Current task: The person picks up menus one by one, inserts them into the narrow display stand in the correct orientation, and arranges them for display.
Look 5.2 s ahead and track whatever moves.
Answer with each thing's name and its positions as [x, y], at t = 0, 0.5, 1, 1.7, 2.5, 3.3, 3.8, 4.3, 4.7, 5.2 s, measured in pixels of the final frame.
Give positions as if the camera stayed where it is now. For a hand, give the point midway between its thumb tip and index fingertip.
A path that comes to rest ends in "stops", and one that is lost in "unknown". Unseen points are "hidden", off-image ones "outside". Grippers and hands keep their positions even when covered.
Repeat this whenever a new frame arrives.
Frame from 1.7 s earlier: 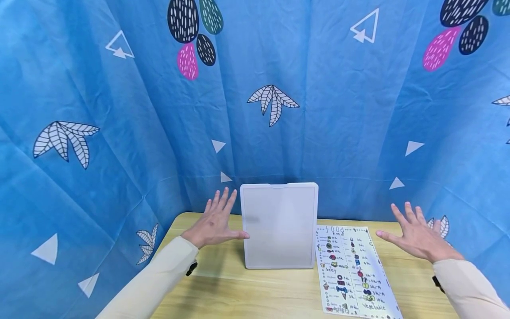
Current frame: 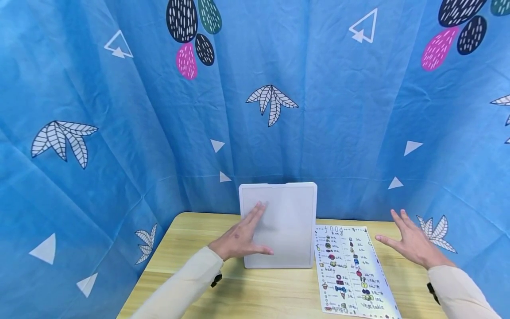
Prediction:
left hand: [267, 227] [277, 232] [288, 237] [304, 247] [315, 255] [322, 265] [322, 270] [323, 269] [321, 267] [321, 272]
right hand: [384, 223] [383, 226] [384, 230] [381, 237] [381, 238] [379, 250] [379, 257] [377, 257] [380, 261] [383, 257]

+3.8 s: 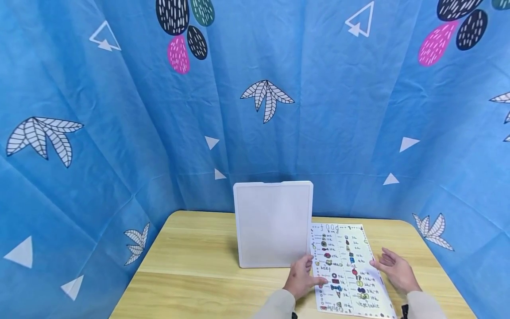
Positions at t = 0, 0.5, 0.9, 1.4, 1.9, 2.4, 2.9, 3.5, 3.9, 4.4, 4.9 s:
hand-drawn paper food menu: [345, 266] [346, 267] [347, 267] [350, 260] [350, 251] [348, 244] [345, 232] [326, 210] [318, 205] [309, 195] [302, 182]
left hand: [319, 270] [319, 269] [317, 266] [317, 272] [313, 263] [309, 255] [303, 243] [284, 225] [275, 217] [267, 210] [259, 198]
right hand: [376, 255] [373, 256] [376, 259] [380, 255] [378, 247] [377, 247] [376, 241] [358, 234] [348, 239] [340, 230] [333, 216]

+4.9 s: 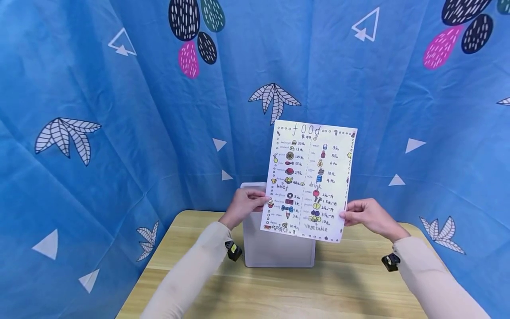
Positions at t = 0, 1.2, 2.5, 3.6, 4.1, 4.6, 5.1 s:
hand-drawn paper food menu: [308, 183] [293, 151] [283, 124] [280, 129] stops
left hand: [266, 199] [252, 173] [243, 148] [241, 152] stops
right hand: [338, 216] [324, 181] [313, 153] [309, 157] stops

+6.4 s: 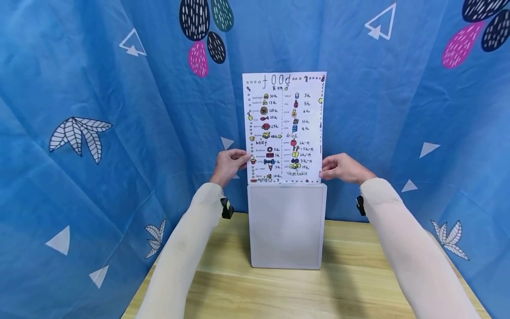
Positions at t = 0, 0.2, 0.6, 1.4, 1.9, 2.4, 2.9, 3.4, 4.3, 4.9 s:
right hand: [316, 173] [316, 175] [318, 176] [318, 176] [316, 176] [317, 176] [316, 176] [305, 174] [306, 178] [313, 161]

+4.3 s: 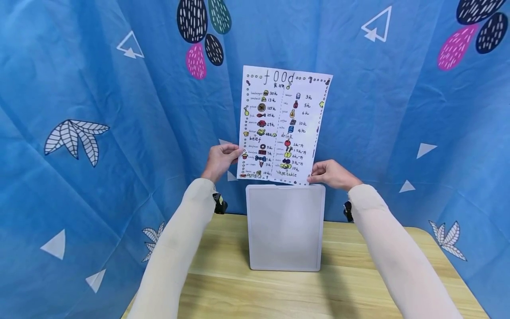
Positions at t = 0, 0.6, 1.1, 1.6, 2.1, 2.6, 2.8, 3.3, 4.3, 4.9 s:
hand-drawn paper food menu: [280, 128] [284, 133] [286, 136] [285, 140] [284, 143] [284, 143] [284, 144] [286, 146] [285, 153] [285, 159]
left hand: [239, 149] [244, 156] [247, 160] [247, 166] [247, 169] [242, 145] [243, 135] [244, 135] [244, 140] [244, 127]
right hand: [305, 179] [311, 163] [317, 163] [317, 164] [317, 167] [316, 168] [316, 168] [320, 129] [319, 133] [321, 121]

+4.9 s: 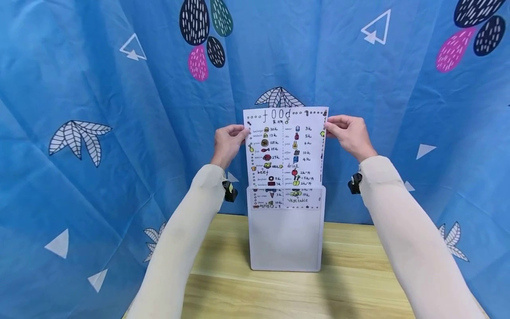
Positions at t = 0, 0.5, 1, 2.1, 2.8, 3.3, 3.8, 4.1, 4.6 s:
hand-drawn paper food menu: [285, 161] [286, 166] [285, 171] [287, 181] [285, 187] [285, 190] [286, 194] [285, 196] [286, 200]
left hand: [245, 129] [245, 133] [245, 138] [247, 149] [245, 149] [244, 147] [243, 153] [243, 156] [244, 160]
right hand: [322, 123] [323, 127] [322, 133] [323, 144] [321, 150] [320, 145] [318, 148] [318, 151] [318, 156]

